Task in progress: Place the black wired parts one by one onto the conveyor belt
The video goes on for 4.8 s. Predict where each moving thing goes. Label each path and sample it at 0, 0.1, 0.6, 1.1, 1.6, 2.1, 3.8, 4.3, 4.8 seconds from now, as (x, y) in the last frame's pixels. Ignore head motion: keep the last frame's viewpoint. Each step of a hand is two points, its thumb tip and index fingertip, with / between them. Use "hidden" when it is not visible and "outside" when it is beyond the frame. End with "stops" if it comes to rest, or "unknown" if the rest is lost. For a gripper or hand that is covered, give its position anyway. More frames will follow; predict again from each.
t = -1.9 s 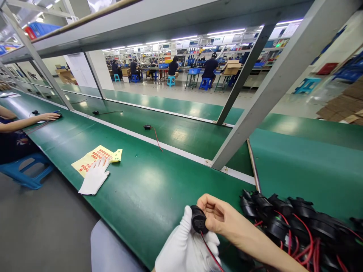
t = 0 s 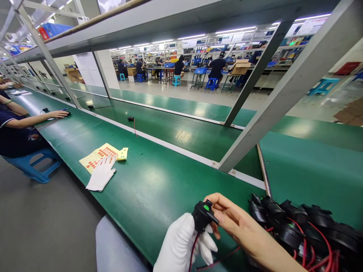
black wired pump part: (204, 215) (203, 216) (204, 222) (192, 212) (192, 116) (131, 109) stops
black wired pump part: hidden hidden hidden hidden hidden hidden (245, 263) (231, 238) (225, 236)
left hand: (188, 210)/(209, 231) (193, 213)/(203, 227) (191, 216)/(202, 230) (188, 208)/(199, 244) (160, 194)/(172, 194) (171, 202)/(184, 205) outside/(245, 258) (215, 217)/(246, 244) (241, 249)/(228, 231)
right hand: (211, 209)/(203, 210) (210, 209)/(202, 209) (205, 221)/(201, 211) (189, 218)/(196, 225) (192, 114)/(193, 111) (201, 157)/(203, 155) outside/(240, 264) (237, 227)/(232, 236) (238, 257)/(235, 225)

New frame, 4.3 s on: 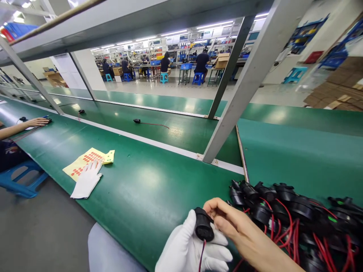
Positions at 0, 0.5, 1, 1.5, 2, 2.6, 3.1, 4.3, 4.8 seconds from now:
black wired pump part: (203, 225) (199, 224) (205, 221) (193, 218) (183, 215) (165, 116) (110, 114) stops
black wired pump part: hidden hidden hidden hidden hidden hidden hidden (204, 232) (194, 219)
left hand: (191, 208)/(220, 228) (213, 234)/(205, 219) (210, 240)/(194, 207) (204, 229)/(196, 224) (176, 203)/(193, 233) (133, 196)/(149, 191) (145, 196)/(161, 197) (208, 230)/(206, 223) (184, 206)/(206, 220)
right hand: (210, 214)/(208, 223) (211, 242)/(205, 213) (208, 230)/(201, 208) (211, 211)/(195, 215) (192, 213)/(188, 209) (166, 123)/(165, 118) (177, 147)/(178, 145) (212, 245)/(201, 229) (196, 221)/(195, 213)

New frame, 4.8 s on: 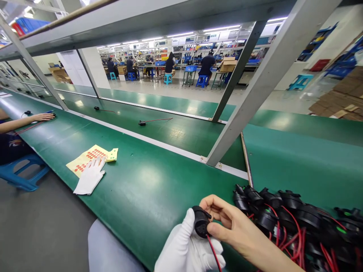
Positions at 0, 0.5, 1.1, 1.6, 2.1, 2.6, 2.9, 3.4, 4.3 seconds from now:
black wired pump part: (201, 221) (199, 224) (200, 216) (183, 209) (165, 109) (168, 124) stops
black wired pump part: hidden hidden hidden hidden hidden hidden hidden (274, 218) (218, 230)
left hand: (191, 208)/(212, 223) (204, 229)/(198, 210) (198, 230)/(192, 208) (174, 200)/(194, 234) (142, 190)/(150, 189) (152, 197)/(162, 194) (179, 205)/(193, 209) (205, 212)/(214, 222) (212, 220)/(233, 242)
right hand: (203, 223)/(200, 216) (209, 240)/(203, 204) (213, 219)/(200, 212) (189, 211)/(185, 208) (166, 114)/(167, 112) (185, 148)/(187, 146) (241, 204)/(241, 196) (263, 218)/(267, 214) (221, 244)/(220, 224)

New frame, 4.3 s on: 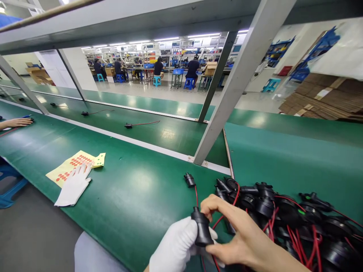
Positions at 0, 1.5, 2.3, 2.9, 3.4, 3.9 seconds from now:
black wired pump part: (201, 227) (193, 217) (175, 213) (159, 108) (144, 136) (144, 136)
black wired pump part: (189, 180) (189, 180) (189, 180) (189, 180) (189, 180) (179, 189)
left hand: (195, 218)/(215, 237) (198, 228)/(186, 208) (165, 206)/(182, 224) (127, 192)/(141, 188) unknown
right hand: (205, 240)/(204, 221) (200, 216)/(189, 211) (180, 219)/(166, 208) (167, 115)/(164, 113) (165, 146)/(165, 143) (178, 191)/(177, 189)

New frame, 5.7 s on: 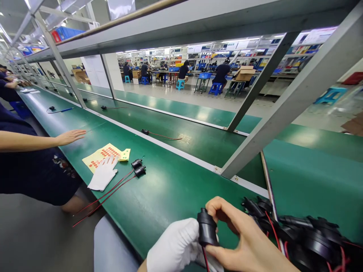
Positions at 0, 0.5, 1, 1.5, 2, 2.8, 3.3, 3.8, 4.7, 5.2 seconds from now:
black wired pump part: (207, 228) (205, 227) (202, 222) (200, 230) (216, 232) (192, 221) (185, 115) (153, 135) stops
black wired pump part: (140, 172) (140, 172) (140, 172) (140, 172) (140, 172) (140, 172) (140, 172) (140, 172) (182, 230) (194, 232)
left hand: (197, 219)/(217, 245) (189, 210)/(218, 238) (189, 212)/(210, 222) (207, 235)/(200, 217) (215, 250)/(198, 216) (181, 215)/(199, 251) (146, 204)/(161, 201) unknown
right hand: (212, 241)/(213, 226) (210, 214)/(207, 225) (203, 220)/(201, 219) (215, 244)/(208, 212) (230, 241)/(210, 218) (201, 216)/(194, 217) (187, 124)/(187, 118) (157, 152)/(158, 150) (193, 239)/(180, 227) (197, 249)/(199, 229)

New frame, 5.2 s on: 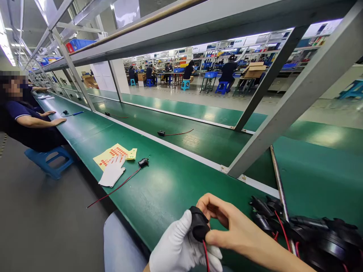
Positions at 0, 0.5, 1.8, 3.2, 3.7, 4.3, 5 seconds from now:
black wired pump part: (199, 224) (199, 223) (192, 213) (183, 211) (184, 115) (166, 135) (166, 135)
black wired pump part: (143, 162) (143, 162) (143, 162) (143, 162) (143, 162) (140, 163) (183, 221)
left hand: (186, 209)/(213, 242) (200, 220)/(208, 224) (178, 206)/(203, 235) (179, 206)/(190, 231) (147, 198)/(161, 201) (127, 193)/(143, 194) (196, 230)/(197, 223)
right hand: (201, 238)/(204, 221) (205, 241)/(201, 213) (206, 211)/(198, 210) (187, 216)/(180, 217) (188, 121)/(189, 117) (140, 163)/(142, 158) (196, 227)/(186, 218)

